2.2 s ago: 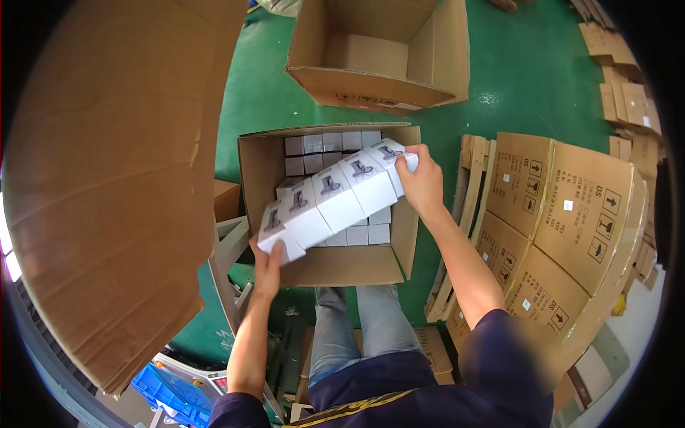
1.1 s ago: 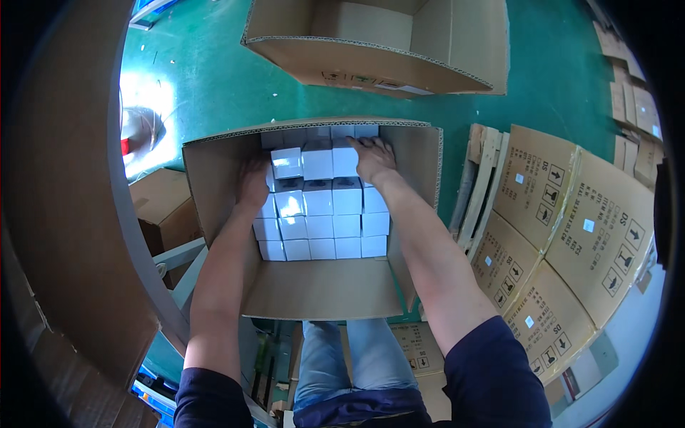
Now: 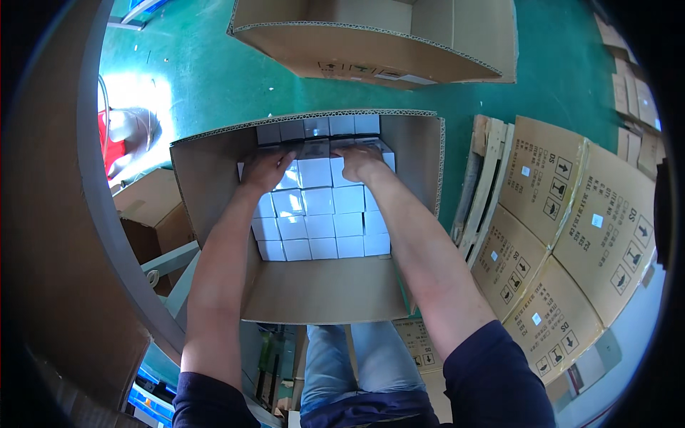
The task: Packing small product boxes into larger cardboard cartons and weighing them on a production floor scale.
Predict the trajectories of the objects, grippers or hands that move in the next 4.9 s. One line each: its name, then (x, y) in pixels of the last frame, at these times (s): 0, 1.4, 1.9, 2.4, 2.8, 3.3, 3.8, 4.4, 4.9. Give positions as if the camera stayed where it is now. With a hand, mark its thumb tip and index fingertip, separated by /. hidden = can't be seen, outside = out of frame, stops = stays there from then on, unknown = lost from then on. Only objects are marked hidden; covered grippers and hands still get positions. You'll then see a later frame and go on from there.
row of five small white boxes: (316, 170) (315, 192) stops
small white product box: hidden (59, 270) (59, 270) (59, 270) (59, 270) (79, 290) (126, 420) outside outside
left hand: (293, 155)/(287, 156) (286, 397)/(282, 379) outside (146, 427)/(134, 416) (77, 342)/(82, 339) (83, 330)/(70, 323) outside unknown
right hand: (352, 169)/(335, 151) (321, 406)/(311, 399) (283, 415)/(278, 407) unknown

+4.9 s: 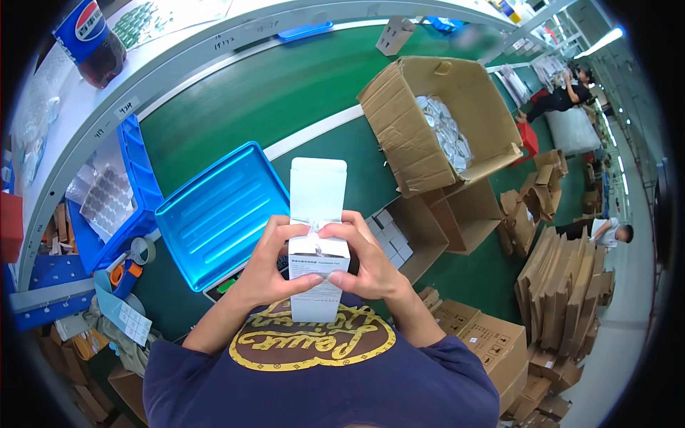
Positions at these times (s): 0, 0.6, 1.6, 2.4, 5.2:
small white product box: (318, 267) (328, 276) (185, 236) stops
left hand: (320, 279)/(310, 230) (333, 277)/(327, 231) (163, 215)/(161, 206) (145, 204)/(148, 195) unknown
right hand: (331, 274)/(326, 229) (343, 255)/(328, 236) (410, 206)/(405, 198) (401, 129)/(397, 117) (425, 139)/(428, 131)

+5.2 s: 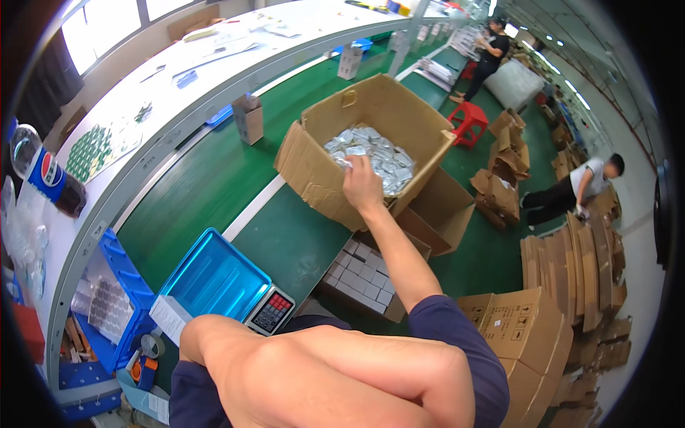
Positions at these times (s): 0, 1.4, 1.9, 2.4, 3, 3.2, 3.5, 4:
small white product box: (248, 119) (256, 138) (261, 189) (291, 300) (295, 316) (290, 315) stops
small clear bag of parts: (345, 162) (375, 159) (263, 193) (303, 282) hidden hidden hidden hidden
left hand: outside (260, 160)/(242, 144) (278, 222)/(243, 178) (307, 311)/(283, 274) (303, 297)/(291, 282) (301, 300)/(280, 275) (299, 301)/(271, 262) (300, 303)/(275, 265)
right hand: (348, 168)/(349, 160) (375, 157)/(386, 154) (265, 212)/(275, 193) (318, 306)/(309, 265) (304, 285)/(296, 272) (301, 284)/(288, 276) (301, 285)/(285, 277) (302, 291)/(284, 282)

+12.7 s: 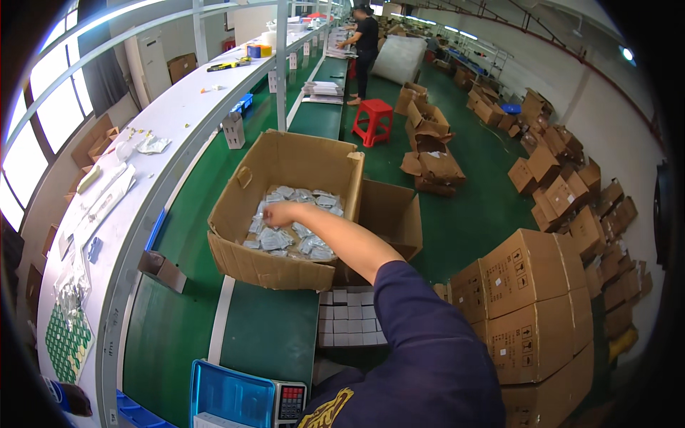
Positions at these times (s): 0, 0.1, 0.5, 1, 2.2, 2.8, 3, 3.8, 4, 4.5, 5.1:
small white product box: (163, 271) (163, 271) (163, 271) (163, 271) (163, 280) (226, 356) (245, 366) (298, 422) (297, 424) (299, 427) (285, 421)
small clear bag of parts: hidden hidden hidden hidden (286, 241) (239, 346) (247, 359) hidden hidden hidden hidden
right hand: (283, 226)/(279, 217) (302, 242)/(292, 233) (304, 268)/(296, 259) (277, 231)/(269, 220) (295, 247)/(297, 238) (246, 350)/(254, 326) (260, 374)/(255, 365) (306, 407)/(284, 391) (296, 399)/(284, 389) (292, 403)/(275, 403) (293, 414)/(268, 378)

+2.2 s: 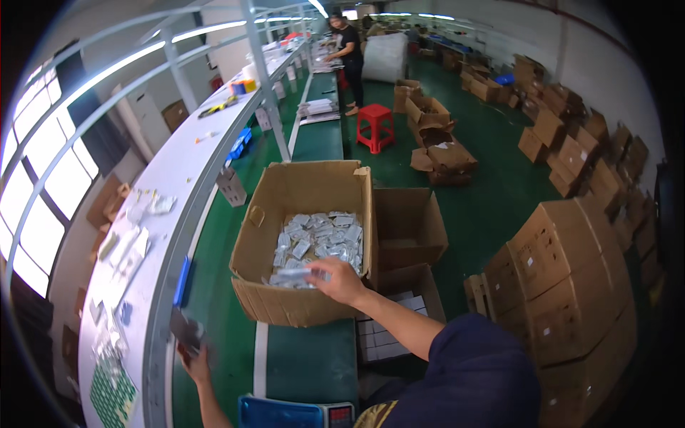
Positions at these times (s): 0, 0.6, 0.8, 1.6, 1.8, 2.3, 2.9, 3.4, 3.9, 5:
small white product box: (188, 332) (259, 395) (278, 403) outside outside outside outside outside outside outside
small clear bag of parts: (296, 275) (267, 387) (278, 397) hidden hidden hidden hidden hidden hidden hidden
left hand: (198, 355)/(180, 348) (296, 389)/(241, 392) (310, 396)/(252, 402) outside/(311, 423) outside/(311, 421) outside outside outside outside (87, 330)/(85, 325)
right hand: (306, 279)/(306, 270) (275, 389)/(277, 368) (294, 408)/(286, 401) outside/(321, 419) (334, 424)/(320, 417) outside outside/(305, 408) outside/(269, 410) outside/(269, 421) (307, 272)/(305, 265)

